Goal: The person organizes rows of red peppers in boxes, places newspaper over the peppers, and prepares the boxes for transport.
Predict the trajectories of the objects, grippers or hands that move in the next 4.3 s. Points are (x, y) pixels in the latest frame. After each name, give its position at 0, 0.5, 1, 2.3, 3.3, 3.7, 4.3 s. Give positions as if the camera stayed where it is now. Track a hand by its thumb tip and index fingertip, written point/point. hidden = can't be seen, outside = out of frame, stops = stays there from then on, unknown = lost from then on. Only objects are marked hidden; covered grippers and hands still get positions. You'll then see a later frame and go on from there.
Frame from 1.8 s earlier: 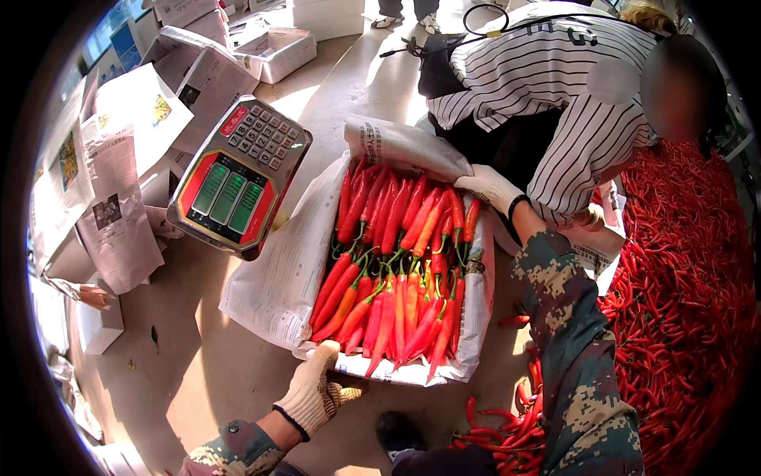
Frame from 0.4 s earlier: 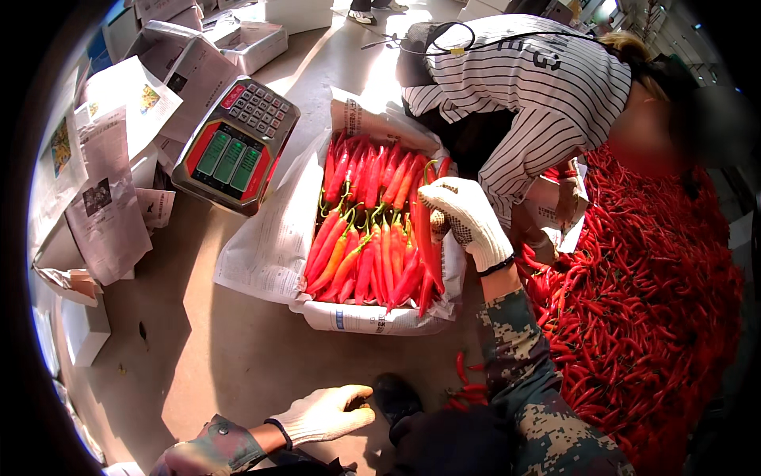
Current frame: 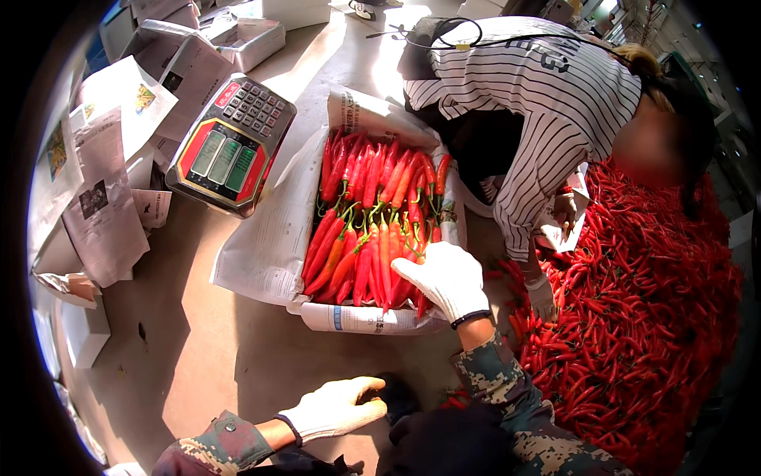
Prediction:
long red pepper: (421, 292) (423, 289) (432, 277) stops
red pepper: (441, 174) (441, 174) (467, 179) hidden hidden hidden hidden
left hand: (388, 407)/(380, 384) (393, 402)/(385, 380) (392, 401)/(383, 380) (403, 429)/(395, 414) (389, 410)/(387, 390) (392, 415)/(392, 395) (378, 268)/(375, 252)
right hand: (406, 265)/(431, 268) (402, 256)/(426, 258) (450, 172)/(463, 183) (503, 320)/(512, 297) (454, 177)/(455, 183) (441, 182)/(456, 196) (457, 174)/(452, 190)

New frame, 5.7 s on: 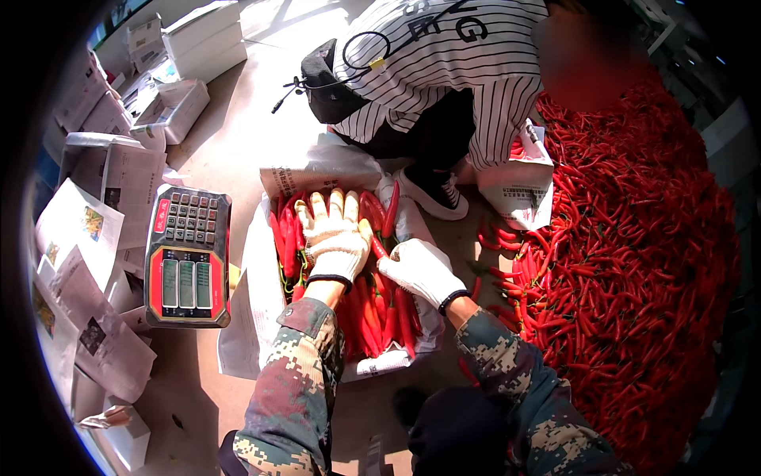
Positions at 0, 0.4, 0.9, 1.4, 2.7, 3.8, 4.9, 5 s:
curved red pepper: (378, 248) (495, 284) hidden hidden hidden hidden hidden hidden
left hand: (363, 223)/(348, 192) (341, 220)/(328, 190) (299, 270)/(273, 241) (327, 248)/(299, 213) (372, 342)/(377, 326) (410, 384)/(420, 359) (381, 354)/(362, 356) (387, 369)/(368, 371)
right hand: (378, 265)/(401, 270) (510, 321)/(504, 328) (374, 271)/(377, 234) (361, 223)/(351, 188) (382, 285)/(372, 282) (515, 366)/(521, 349) (439, 342)/(448, 342) (442, 341)/(451, 340)

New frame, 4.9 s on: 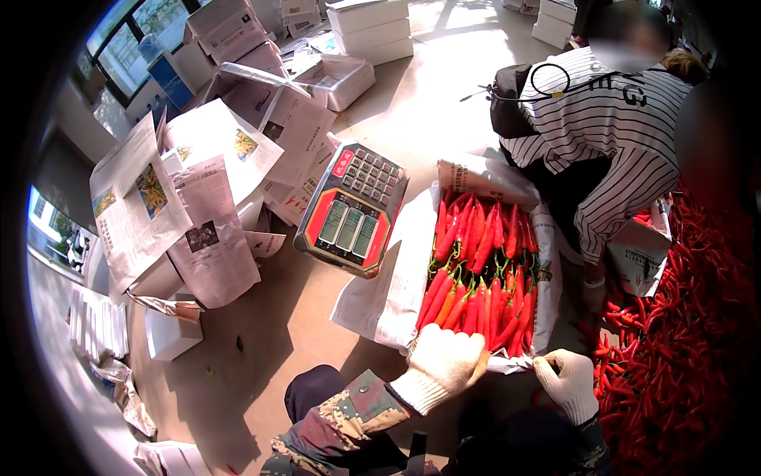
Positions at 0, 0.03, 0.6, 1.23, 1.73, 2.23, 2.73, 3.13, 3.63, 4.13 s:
newspaper sheet with blue label: (502, 364) (502, 364) (502, 364) (502, 364) (502, 364) (502, 364) (502, 364) (502, 364) (468, 376) (473, 382)
left hand: (487, 353)/(469, 350) (486, 369)/(468, 365) (464, 438)/(450, 431) (462, 438)/(448, 429) (459, 431)/(448, 423) (462, 427)/(454, 419) (466, 424)/(455, 419) (426, 399)/(407, 397) (433, 389)/(422, 393) (412, 371)/(425, 364)
right hand: (536, 361)/(542, 365) (539, 361)/(545, 364) (539, 355)/(543, 357) (482, 320)/(486, 315) (466, 309)/(468, 306) (474, 301)/(473, 295) (500, 323)/(510, 317) (619, 409)/(622, 408) (539, 384)/(548, 362) (527, 405)/(514, 402)

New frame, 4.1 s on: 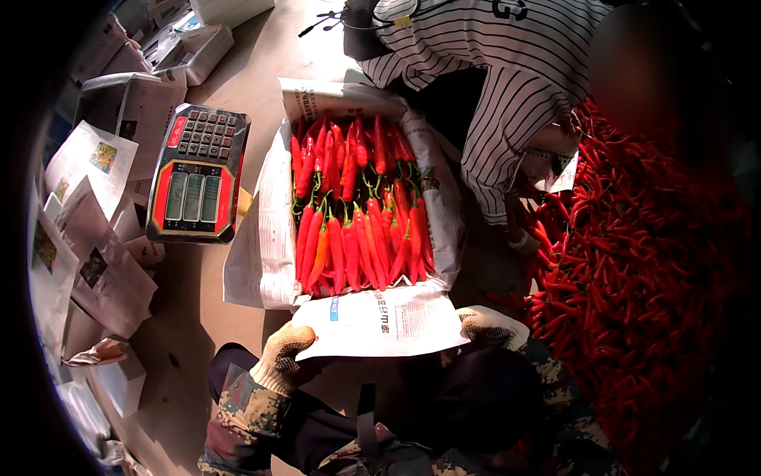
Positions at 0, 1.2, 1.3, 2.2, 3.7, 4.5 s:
newspaper sheet with blue label: (378, 324) (371, 243) (361, 251) (380, 270) (393, 282) (393, 282)
newspaper sheet with red label: (339, 98) (353, 97) (352, 97) (348, 97) (352, 162) (343, 159)
newspaper sheet with color photos: (440, 196) (440, 196) (440, 196) (440, 196) (462, 217) (439, 181)
left hand: (312, 329)/(328, 316) (357, 274)/(331, 248) (330, 286)/(282, 274) (393, 274)/(379, 240) (353, 232)/(357, 188) (367, 228)/(369, 190)
right hand: (460, 330)/(445, 330) (406, 110)/(418, 95) (408, 112)/(418, 94) (389, 112)/(392, 97) (502, 248)/(488, 240) (353, 152)/(373, 129)

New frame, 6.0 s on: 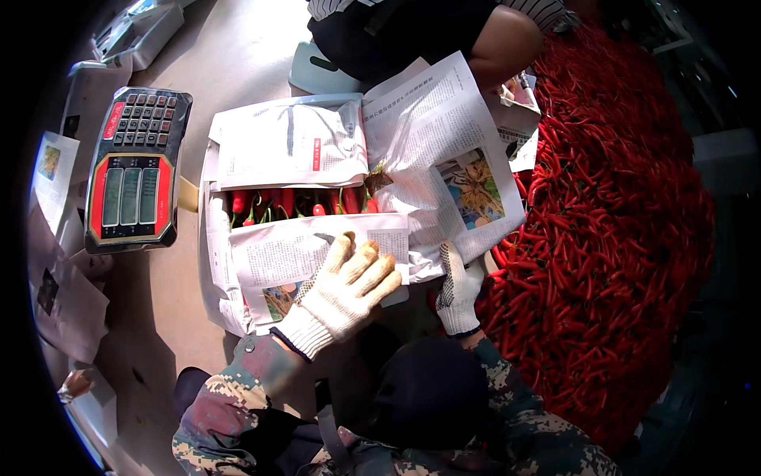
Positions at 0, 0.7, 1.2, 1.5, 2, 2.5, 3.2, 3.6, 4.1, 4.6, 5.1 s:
newspaper sheet with blue picture: (214, 250) (214, 250) (214, 250) (214, 250) (213, 270) (196, 275) (265, 183) (285, 215) (290, 217) (291, 203) (284, 204)
newspaper sheet with color photos: (442, 167) (315, 177) (329, 190) (309, 214) (289, 228) (298, 218) (362, 218) stops
left hand: (369, 296)/(390, 266) (270, 208)/(265, 183) (314, 244)/(300, 201) (281, 265)/(258, 232) (204, 279)/(205, 263) (212, 220)/(209, 201) (345, 236)/(324, 184) (385, 289)/(368, 248) (324, 241)/(292, 194) (329, 235)/(296, 194) (354, 251)/(347, 210)
right hand: (447, 247)/(446, 242) (343, 292)/(326, 260) (331, 185)/(344, 131) (304, 171)/(310, 125) (253, 182)/(252, 138) (258, 182)/(256, 136) (283, 175)/(271, 149) (272, 112)/(265, 70) (274, 134)/(272, 108) (312, 148)/(307, 115) (284, 102)/(302, 109)

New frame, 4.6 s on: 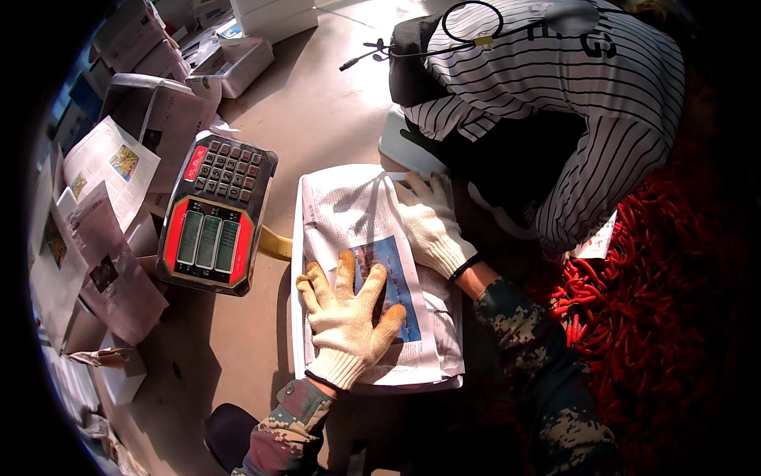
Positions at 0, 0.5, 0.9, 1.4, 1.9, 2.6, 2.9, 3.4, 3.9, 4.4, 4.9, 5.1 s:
white foam box of red peppers: (377, 280) (377, 280) (377, 280) (377, 280) (377, 280) (377, 280) (377, 280) (354, 289) (394, 294) (199, 413) hidden hidden
newspaper sheet with blue picture: (369, 276) (361, 274) (366, 279) (366, 280) (366, 280) (366, 280) (366, 280) (361, 285) (404, 290) (216, 400) hidden hidden
left hand: (399, 314)/(374, 269) (420, 331)/(421, 291) (442, 356)/(442, 311) (447, 376)/(452, 337) (443, 396)/(468, 369) (397, 428)/(400, 427) (375, 361)/(387, 375) (415, 354)/(411, 347) (407, 363)/(409, 361) outside unknown
right hand: (396, 223)/(394, 188) (371, 174)/(389, 182) (397, 186)/(407, 171) (352, 218)/(347, 187) (350, 196)/(359, 158) (373, 182)/(386, 140) (335, 200)/(355, 153) (357, 200)/(381, 187) (369, 202)/(392, 198) (148, 268)/(187, 244) unknown

